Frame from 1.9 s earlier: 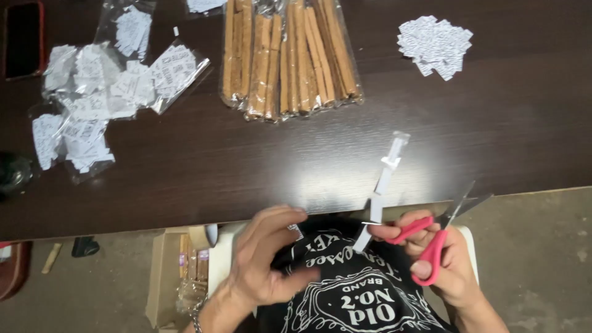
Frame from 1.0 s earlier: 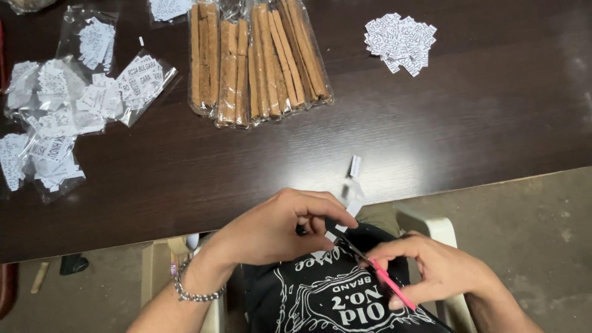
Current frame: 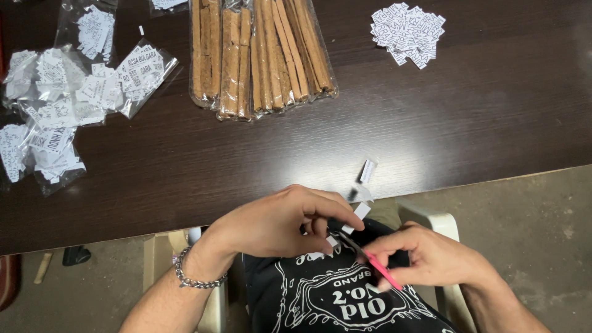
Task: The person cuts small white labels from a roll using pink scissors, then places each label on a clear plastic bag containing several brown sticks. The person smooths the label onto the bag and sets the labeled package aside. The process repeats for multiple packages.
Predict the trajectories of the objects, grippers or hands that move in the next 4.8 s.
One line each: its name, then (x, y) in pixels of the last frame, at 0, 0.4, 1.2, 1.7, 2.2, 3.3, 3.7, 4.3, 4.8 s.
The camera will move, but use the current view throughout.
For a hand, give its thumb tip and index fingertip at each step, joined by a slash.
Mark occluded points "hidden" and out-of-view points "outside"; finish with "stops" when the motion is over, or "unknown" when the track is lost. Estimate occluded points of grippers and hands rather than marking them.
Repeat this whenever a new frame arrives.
pink-handled scissors: (368, 258) (444, 246) (438, 216) (431, 223) (413, 239) (377, 260) (389, 279) (439, 225) (490, 222)
small white taped label: (325, 246) (318, 272) (314, 229) (314, 228) (310, 214) (310, 214) (310, 214) (310, 214) hidden
small white taped label: (357, 216) (360, 228) (368, 235) (364, 246) (365, 224) (334, 248) (332, 252) (332, 283) (347, 226)
small white taped label: (363, 192) (366, 200) (372, 207) (371, 213) (365, 193) (363, 220) (365, 212) (375, 236) (408, 225)
small white taped label: (367, 171) (367, 174) (364, 182) (365, 183) (366, 178) (370, 197) (369, 192) (400, 194) (422, 195)
left hand: (330, 250)/(360, 233) (326, 274)/(365, 241) (313, 238)/(311, 246) (307, 228)/(305, 235) (367, 262)/(377, 229) (341, 250)/(372, 231) (337, 258)/(373, 223) (337, 286)/(377, 250) (332, 227)/(340, 235)
right hand: (373, 291)/(373, 276) (420, 283)/(402, 250) (412, 249)/(400, 213) (407, 260)/(386, 233) (386, 278)/(380, 239) (392, 302)/(367, 270) (399, 315)/(403, 296) (407, 257)/(399, 223) (452, 248)/(450, 209)

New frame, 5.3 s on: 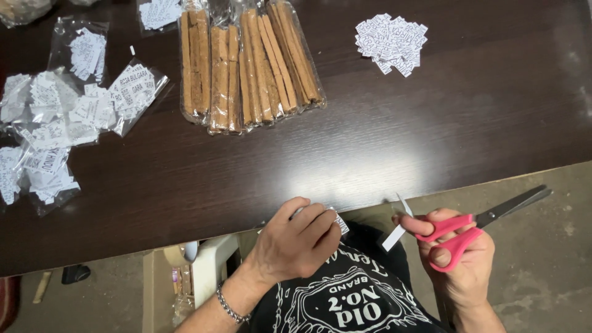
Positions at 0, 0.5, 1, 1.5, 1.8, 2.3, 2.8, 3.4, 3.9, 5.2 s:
pink-handled scissors: (472, 226) (437, 264) (402, 269) (371, 261) (368, 256) (442, 231) (525, 220) (506, 231) (444, 236) (452, 232)
small white taped label: (339, 223) (307, 232) stops
small white taped label: (393, 238) (368, 266) (338, 242) (327, 251) (325, 252) (333, 280) (385, 213) (383, 222) (340, 222) (340, 222)
small white taped label: (405, 205) (380, 228) (353, 209) (362, 216) (361, 217) (371, 240) (431, 217) (408, 228) (374, 211) (372, 214)
left hand: (334, 221)/(330, 228) (362, 251)/(372, 233) (347, 239)/(364, 211) (341, 246)/(366, 226) (338, 246)/(366, 228) (345, 278)/(389, 239) (385, 213)/(378, 223) (409, 265)/(389, 229) (377, 200)/(374, 204) (379, 216)/(381, 212)
right hand: (437, 255)/(431, 219) (404, 293)/(400, 247) (398, 300)/(398, 284) (382, 300)/(367, 271) (370, 287)/(365, 268) (412, 260)/(403, 225) (489, 242)/(481, 205) (465, 253)/(460, 218) (419, 266)/(412, 233) (442, 266)/(417, 229)

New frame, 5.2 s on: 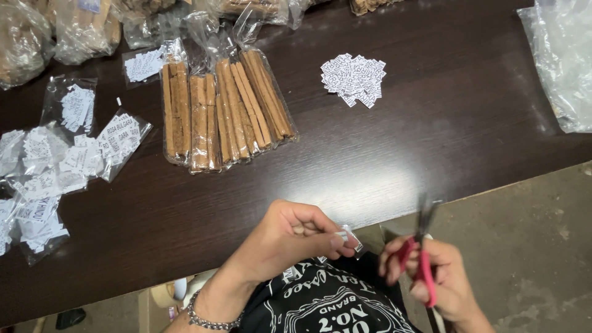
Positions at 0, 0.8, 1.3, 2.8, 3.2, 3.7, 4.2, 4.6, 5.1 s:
pink-handled scissors: (419, 254) (377, 270) (373, 269) (407, 245) (358, 227) (386, 217) (430, 114) stops
left hand: (345, 246)/(348, 241) (354, 253)/(352, 252) (353, 255)/(353, 251) (215, 278)/(209, 264) (282, 268)/(268, 240) (275, 222)/(279, 227) (287, 291)/(302, 293) (274, 299)/(269, 302) (147, 288)/(147, 293)
right hand: (411, 289)/(389, 253) (382, 312)/(361, 281) (379, 312)/(355, 275) (409, 289)/(377, 245) (364, 251)/(367, 197) (392, 238)/(402, 188) (456, 121)/(453, 116) (463, 117)/(454, 103) (460, 145)/(454, 135)

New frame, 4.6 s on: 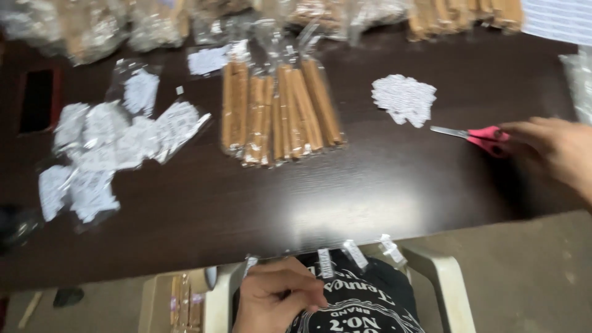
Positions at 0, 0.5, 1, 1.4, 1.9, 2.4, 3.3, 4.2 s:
clear bag of brown sticks: (235, 107) (235, 107) (235, 107) (235, 107) (235, 107) (239, 106) (256, 40) (333, 114)
left hand: (325, 289)/(324, 290) (204, 263)/(206, 267) (156, 151)/(171, 142) (172, 64)/(164, 65) (159, 48)/(158, 42) (241, 44)/(224, 33) outside (320, 39)/(322, 8)
right hand: (507, 144)/(498, 129) (498, 170)/(491, 160) (506, 171)/(496, 162) (501, 171)/(494, 163) (500, 172)/(493, 165) (500, 172)/(498, 166) (331, 84)/outside (318, 99)/(301, 96)

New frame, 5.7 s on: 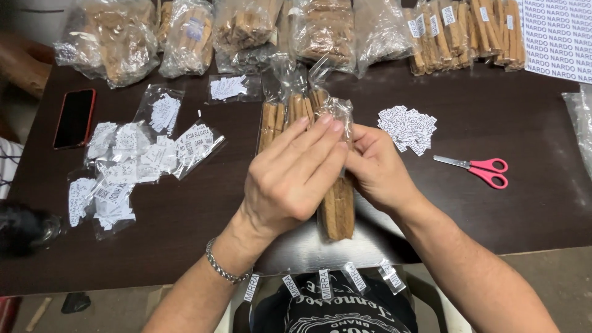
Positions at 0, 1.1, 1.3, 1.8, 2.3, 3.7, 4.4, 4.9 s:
clear bag of brown sticks: (337, 180) (320, 189) (330, 169) (330, 168) (315, 162) (360, 165) (364, 165) (363, 170)
left hand: (335, 150)/(344, 145) (320, 167)/(332, 156) (338, 200)/(329, 191) (340, 160)/(324, 177) (327, 150)/(316, 162) (392, 91)/(390, 90) (400, 88)/(392, 88) (402, 109)/(396, 106)
right hand: (328, 147)/(320, 147) (321, 140)/(300, 127) (334, 132)/(328, 113) (343, 130)/(334, 105) (339, 149)/(339, 82) (401, 94)/(401, 99) (402, 91)/(407, 91) (402, 88)/(413, 80)

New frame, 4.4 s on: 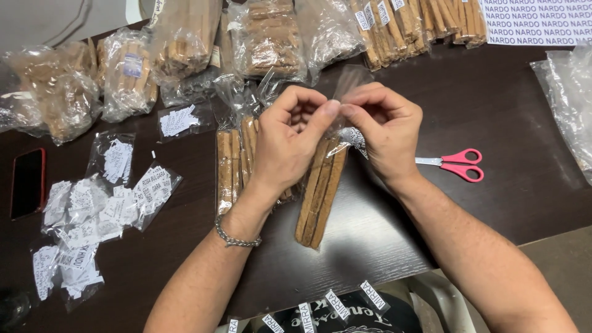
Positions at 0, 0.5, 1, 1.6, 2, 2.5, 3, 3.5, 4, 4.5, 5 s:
clear bag of brown sticks: (322, 185) (324, 188) (314, 181) (317, 184) (316, 186) (307, 184) (309, 173) (308, 168) (303, 172) (297, 180) (294, 183)
left hand: (334, 105)/(329, 104) (345, 123)/(339, 119) (318, 107)/(310, 104) (328, 158)/(332, 150) (307, 157)/(314, 152) (304, 164)/(313, 158) (319, 189)/(308, 174) (320, 164)/(313, 170) (312, 176)/(305, 173) (297, 204)/(273, 160) outside
right hand: (342, 103)/(349, 101) (343, 99)/(354, 87) (293, 164)/(292, 157) (304, 144)/(309, 160) (306, 144)/(300, 149) (311, 150)/(299, 143) (310, 140)/(292, 128) (315, 136)/(300, 116) (302, 159)/(307, 152) (295, 165)/(303, 162) (297, 168)/(304, 164)

